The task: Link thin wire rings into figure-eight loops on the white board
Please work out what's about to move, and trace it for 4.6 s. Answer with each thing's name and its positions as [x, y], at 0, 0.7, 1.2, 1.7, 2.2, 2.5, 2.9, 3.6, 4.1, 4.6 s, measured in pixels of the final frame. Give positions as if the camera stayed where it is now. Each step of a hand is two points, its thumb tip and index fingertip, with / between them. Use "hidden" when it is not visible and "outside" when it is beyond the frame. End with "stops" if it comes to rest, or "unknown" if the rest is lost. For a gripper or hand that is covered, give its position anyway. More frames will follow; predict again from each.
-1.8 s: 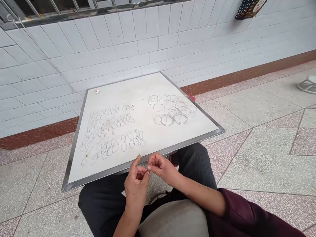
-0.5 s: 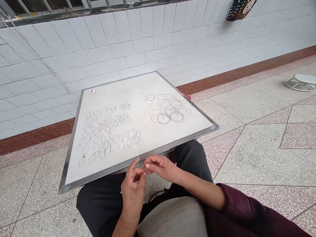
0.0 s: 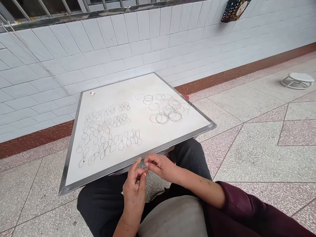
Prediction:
left hand: [145, 172]/[140, 160] [145, 173]/[138, 159] [144, 170]/[137, 158] [143, 170]/[134, 159] [143, 170]/[135, 161] [145, 173]/[136, 159] [146, 171]/[137, 159] [146, 168]/[138, 158] [145, 166]/[138, 158] [144, 166]/[137, 158]
right hand: [145, 166]/[146, 168] [144, 165]/[146, 167] [144, 163]/[146, 166] [143, 170]/[142, 165] [143, 171]/[142, 165] [144, 167]/[144, 162] [146, 163]/[143, 161] [145, 159]/[144, 155] [145, 160]/[143, 157] [145, 164]/[143, 160]

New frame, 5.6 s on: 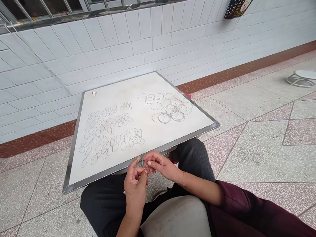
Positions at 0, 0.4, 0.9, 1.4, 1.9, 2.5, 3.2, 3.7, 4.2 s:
left hand: [147, 168]/[140, 158] [147, 167]/[140, 159] [148, 169]/[140, 156] [146, 167]/[138, 158] [141, 165]/[137, 158] [148, 168]/[140, 158] [148, 169]/[141, 158] [142, 168]/[135, 159] [141, 167]/[136, 160]
right hand: [148, 162]/[145, 160] [147, 166]/[146, 165] [146, 164]/[149, 164] [146, 164]/[146, 166] [148, 160]/[148, 164] [147, 166]/[148, 165] [147, 168]/[149, 168] [147, 170]/[147, 170] [145, 171]/[146, 172]

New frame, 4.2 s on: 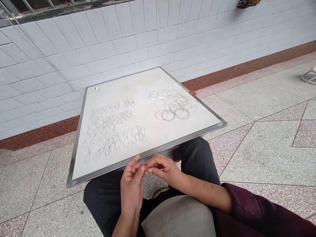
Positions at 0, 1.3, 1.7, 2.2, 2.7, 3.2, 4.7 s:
thin wire loop: [147, 167] [149, 170] [151, 173] [148, 169] [150, 164] [148, 166] [147, 160]
left hand: [144, 165]/[138, 157] [147, 167]/[142, 158] [149, 171]/[144, 158] [146, 163]/[139, 153] [148, 163]/[137, 155] [145, 164]/[137, 154] [141, 155]/[138, 147]
right hand: [148, 169]/[149, 170] [149, 171]/[150, 173] [153, 177]/[151, 176] [148, 170]/[150, 170] [152, 163]/[153, 167] [151, 168]/[152, 172] [148, 163]/[148, 160]

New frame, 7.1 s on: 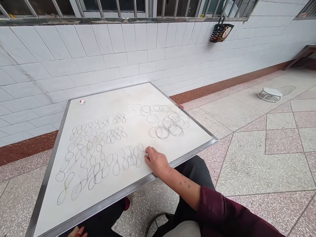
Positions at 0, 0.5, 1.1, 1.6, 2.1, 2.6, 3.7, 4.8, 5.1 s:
thin wire loop: [145, 154] [148, 156] [145, 153] [147, 155] [147, 155] [146, 155] [145, 155] [143, 157] [147, 173]
right hand: [147, 157]/[146, 155] [151, 160]/[149, 156] [144, 151]/[141, 152] [144, 152]/[142, 153] [145, 152]/[142, 153] [144, 152]/[142, 154] [144, 153]/[142, 151] [151, 149]/[149, 153] [152, 167]/[150, 168]

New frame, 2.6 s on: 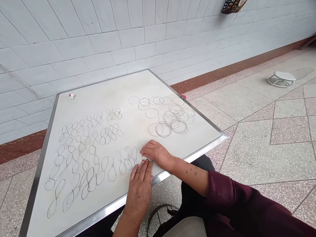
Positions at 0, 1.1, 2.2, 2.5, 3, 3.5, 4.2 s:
thin wire loop: [145, 157] [144, 157] [141, 163] [145, 188] [155, 222] [150, 216] [154, 227]
left hand: [148, 175]/[153, 163] [149, 176]/[151, 163] [136, 164]/[132, 156] [149, 183]/[141, 168] [156, 215]/[143, 189] [147, 220]/[133, 193] [150, 223]/[137, 200]
right hand: [142, 154]/[141, 155] [143, 154]/[140, 152] [150, 154]/[148, 157] [151, 182]/[149, 181] [158, 214]/[153, 214] [155, 228]/[155, 218] outside/[160, 227]

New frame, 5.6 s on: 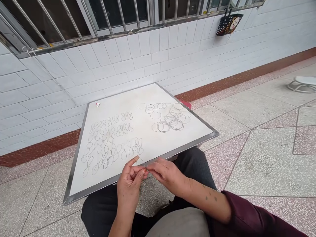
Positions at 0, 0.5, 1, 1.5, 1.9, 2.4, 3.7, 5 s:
thin wire loop: [146, 169] [145, 170] [146, 171] [146, 174] stops
left hand: [145, 168]/[139, 157] [144, 167]/[137, 157] [145, 168]/[139, 157] [144, 168]/[138, 157] [143, 167]/[138, 158] [140, 165]/[140, 159] [139, 168]/[141, 163] [141, 169]/[142, 164]
right hand: [151, 171]/[146, 172] [149, 171]/[147, 169] [145, 171]/[148, 172] [146, 175]/[150, 175] [146, 174]/[148, 175] [146, 175]/[145, 177] [149, 172]/[143, 175] [148, 176]/[144, 178]

